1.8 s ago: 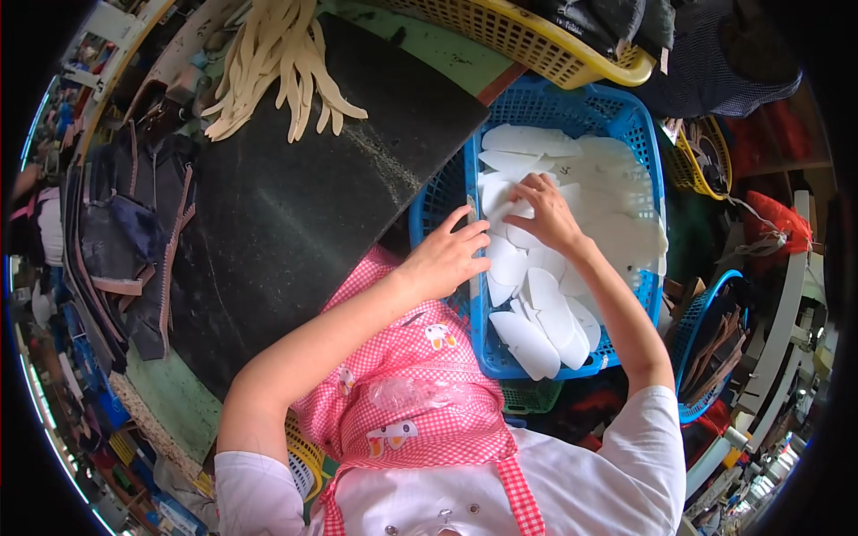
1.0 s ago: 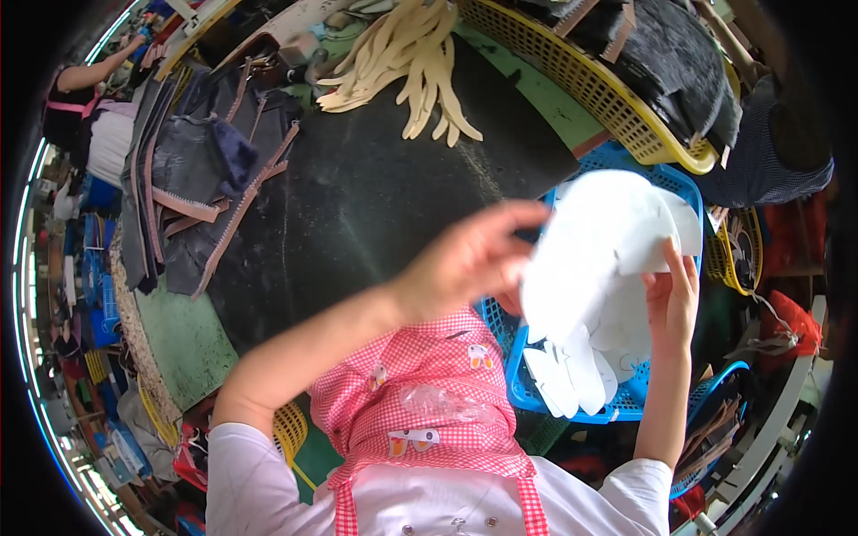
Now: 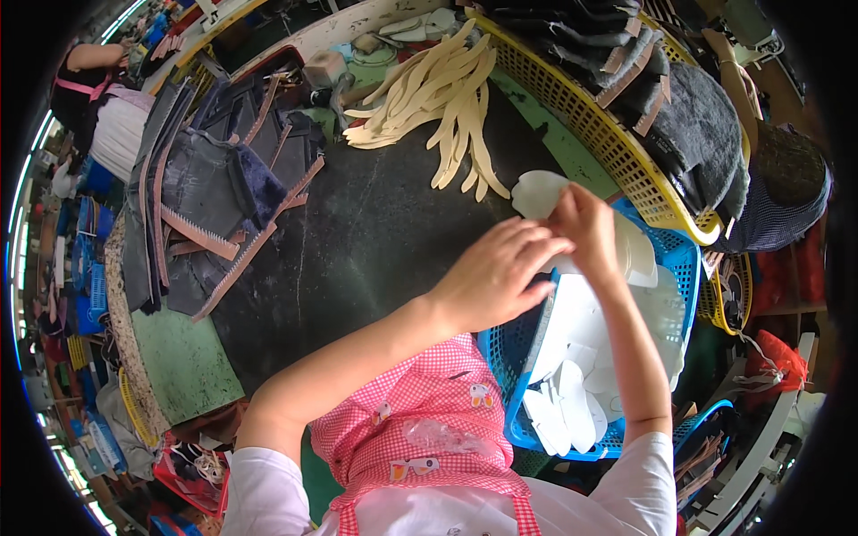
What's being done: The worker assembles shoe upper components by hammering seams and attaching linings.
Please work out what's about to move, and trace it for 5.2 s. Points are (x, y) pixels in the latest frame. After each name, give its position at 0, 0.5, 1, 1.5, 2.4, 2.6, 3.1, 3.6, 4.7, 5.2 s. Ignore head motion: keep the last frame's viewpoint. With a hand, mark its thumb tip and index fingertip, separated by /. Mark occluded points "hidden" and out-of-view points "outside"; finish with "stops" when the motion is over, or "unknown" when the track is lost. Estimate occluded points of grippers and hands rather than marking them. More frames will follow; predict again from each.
stack of white stiffeners: (597, 239) (583, 249) (560, 229) (559, 277) stops
white notched stiffener: hidden (657, 181) (619, 166) (618, 168) (449, 248) (416, 238) hidden hidden (394, 263) (390, 301)
dark fur-lined shoe upper: hidden (179, 183) (173, 192) (318, 334) (338, 321) (457, 330) (368, 293) (312, 297) (351, 268) (359, 295)
left hand: (548, 286)/(565, 241) (542, 261)/(550, 235) (138, 167)/(119, 164) (332, 345)/(371, 323) (315, 411)/(310, 392) (334, 466)/(335, 457) (311, 312)/(308, 309) (243, 329)/(242, 319) (301, 283)/(314, 282) (328, 344)/(325, 310)
right hand: (569, 192)/(565, 203) (717, 219)/(705, 204) (619, 198)/(609, 184) (624, 177)/(644, 162) (495, 265)/(491, 226) (456, 234)/(440, 201) (448, 249)/(419, 215) (467, 238)/(446, 197) (369, 325)/(378, 292) (391, 331)/(414, 256)

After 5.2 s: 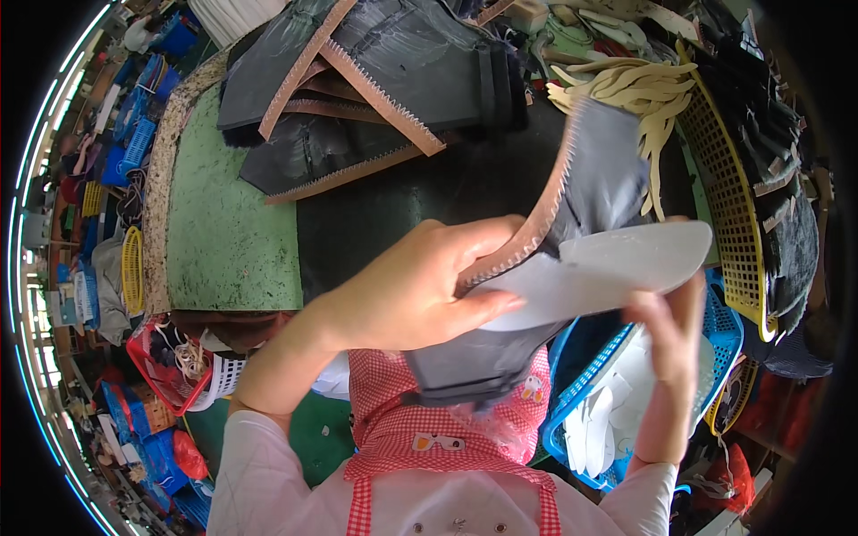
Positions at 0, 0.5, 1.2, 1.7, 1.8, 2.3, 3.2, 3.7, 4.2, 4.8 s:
white notched stiffener: (590, 275) (522, 373) (517, 356) (511, 268) (460, 235) (475, 295) (487, 293) stops
dark fur-lined shoe upper: (543, 255) (513, 350) (506, 341) (500, 315) (509, 240) (473, 273) (484, 286) stops
beige curved strip: hidden hidden hidden hidden hidden hidden hidden hidden (665, 121) (647, 142)
left hand: (513, 296)/(518, 255) (454, 371)/(501, 332) (492, 357)/(479, 327) (491, 261)/(476, 257) (429, 263)/(439, 252) (465, 315)/(483, 254) (606, 168)/(611, 120) (600, 148)/(603, 131) (622, 160)/(627, 113) (628, 163)/(625, 150)
right hand: (605, 307)/(628, 244) (592, 355)/(620, 320) (542, 341)/(536, 324) (584, 240)/(610, 224) (585, 265)/(644, 213) (553, 229)/(558, 201) (654, 142)/(656, 124) (649, 150)/(642, 124) (664, 124)/(665, 124) (652, 144)/(650, 129)

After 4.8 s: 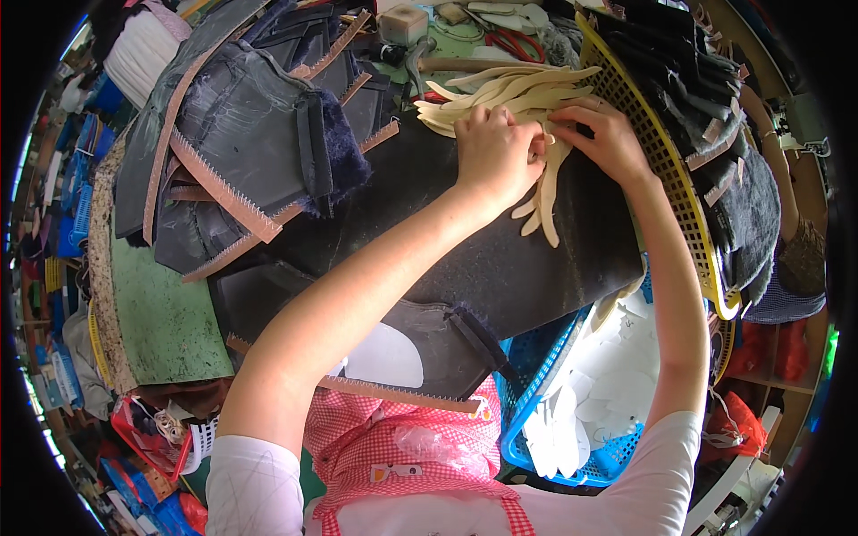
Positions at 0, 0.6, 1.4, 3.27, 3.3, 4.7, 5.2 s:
beige curved strip: (555, 131) (544, 129) (563, 101) (555, 124) (555, 125) (577, 103) (613, 114)
left hand: (536, 159)/(530, 145) (534, 160)/(529, 154) (533, 161)/(530, 153) (526, 163)/(546, 111) (527, 161)/(543, 107) (540, 145)/(541, 82) (545, 147)/(554, 121)
right hand: (562, 131)/(557, 115) (558, 128)/(556, 115) (561, 125)/(562, 110) (563, 127)/(560, 110) (564, 126)/(560, 110) (576, 108)/(577, 103) (617, 113)/(612, 115)

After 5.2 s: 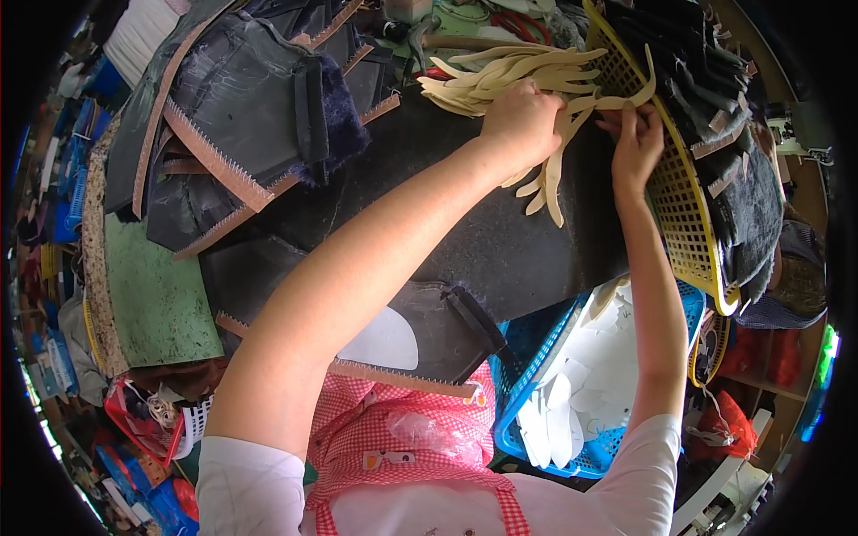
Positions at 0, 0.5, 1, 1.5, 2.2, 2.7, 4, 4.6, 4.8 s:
white notched stiffener: (373, 339) (373, 339) (373, 339) (376, 364) (367, 359) (417, 361) (404, 342) hidden hidden
dark fur-lined shoe upper: (379, 318) (379, 318) (379, 318) (363, 334) (354, 336) (366, 345) (338, 303) (324, 336) (302, 326)
beige curved strip: (619, 102) (615, 117) (443, 240) (327, 340) (358, 312) (383, 314) (374, 296) hidden hidden
left hand: (549, 130)/(559, 105) (527, 114)/(547, 93) (320, 325)/(321, 273) (327, 371)/(336, 349) (312, 372)/(327, 327) (384, 401)/(388, 336) (375, 370)/(368, 359) (292, 320)/(283, 285) (286, 299)/(293, 278)
right hand: (624, 100)/(619, 102) (596, 163)/(599, 159) (455, 231)/(456, 209) (339, 334)/(349, 333) (392, 315)/(391, 292) (465, 303)/(470, 289) (406, 259)/(398, 212) (404, 364)/(385, 321) (396, 357)/(358, 305)

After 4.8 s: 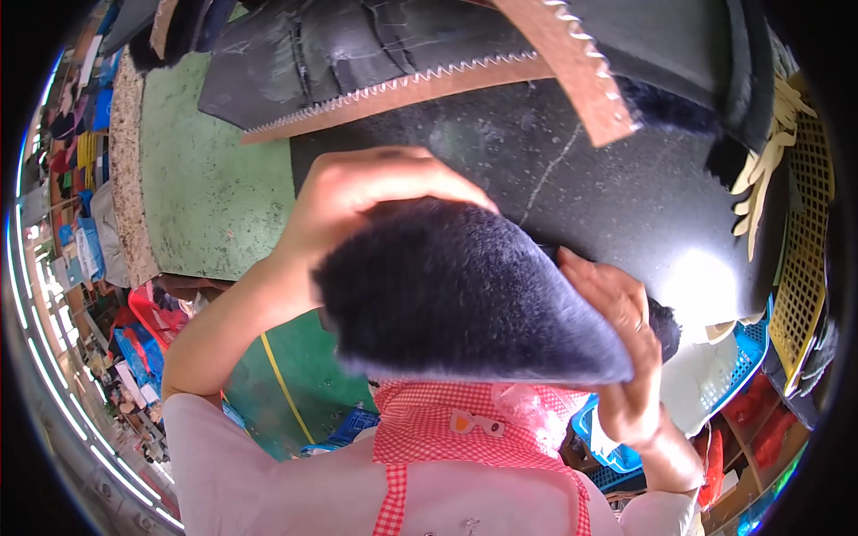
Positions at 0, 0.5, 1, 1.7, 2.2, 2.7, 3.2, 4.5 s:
dark fur-lined shoe upper: (483, 295) (507, 294) (544, 289) (479, 367) (484, 360) stops
left hand: (455, 241)/(473, 211) (511, 354)/(563, 275) (613, 325)/(642, 276) (495, 414)/(534, 383) (632, 367)/(652, 375) (751, 170)/(780, 141) (734, 156)/(767, 99) (695, 148)/(708, 162)
right hand: (577, 351)/(563, 278) (543, 361)/(527, 307) (653, 306)/(664, 276) (739, 278)/(736, 259) (753, 325)/(743, 338) (779, 163)/(784, 145) (775, 149)/(783, 142) (746, 319)/(752, 311)

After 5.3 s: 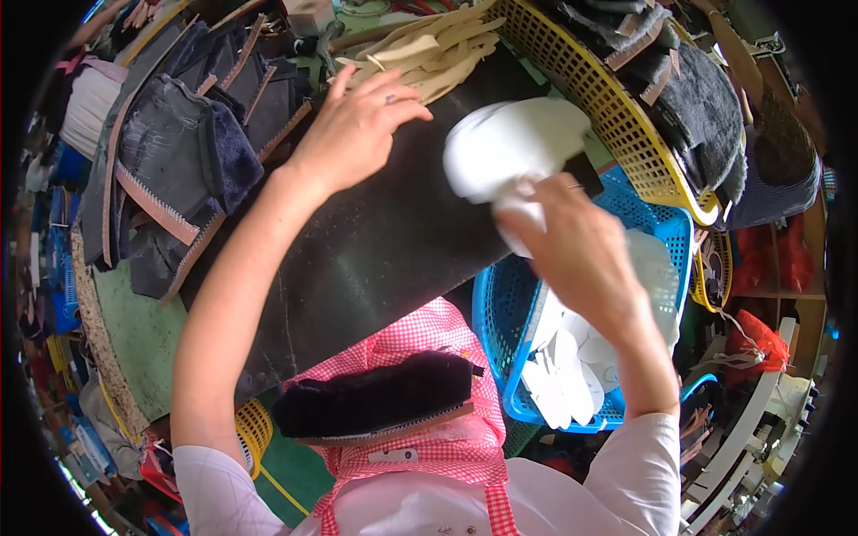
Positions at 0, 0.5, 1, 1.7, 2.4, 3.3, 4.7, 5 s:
stack of white stiffeners: (516, 150) (490, 144) (478, 147) stops
white notched stiffener: hidden (490, 125) (655, 115) (420, 218) (422, 97) (362, 358) (356, 414) (360, 422)
dark fur-lined shoe upper: (123, 141) (123, 141) (123, 141) (159, 148) (257, 338) (252, 292) (329, 401) (345, 410)
left hand: (378, 121)/(417, 113) (410, 165)/(444, 139) (487, 250)/(495, 209) (137, 126)/(110, 118) (288, 345)/(291, 320) (307, 412)/(315, 371) (322, 429)/(338, 372) (325, 442)/(341, 396)
right hand: (534, 216)/(548, 203) (480, 203)/(473, 152) (683, 99)/(686, 81) (462, 211)/(422, 173) (444, 87)/(420, 91) (388, 436)/(378, 322) (416, 348)/(427, 318) (401, 358)/(380, 326)

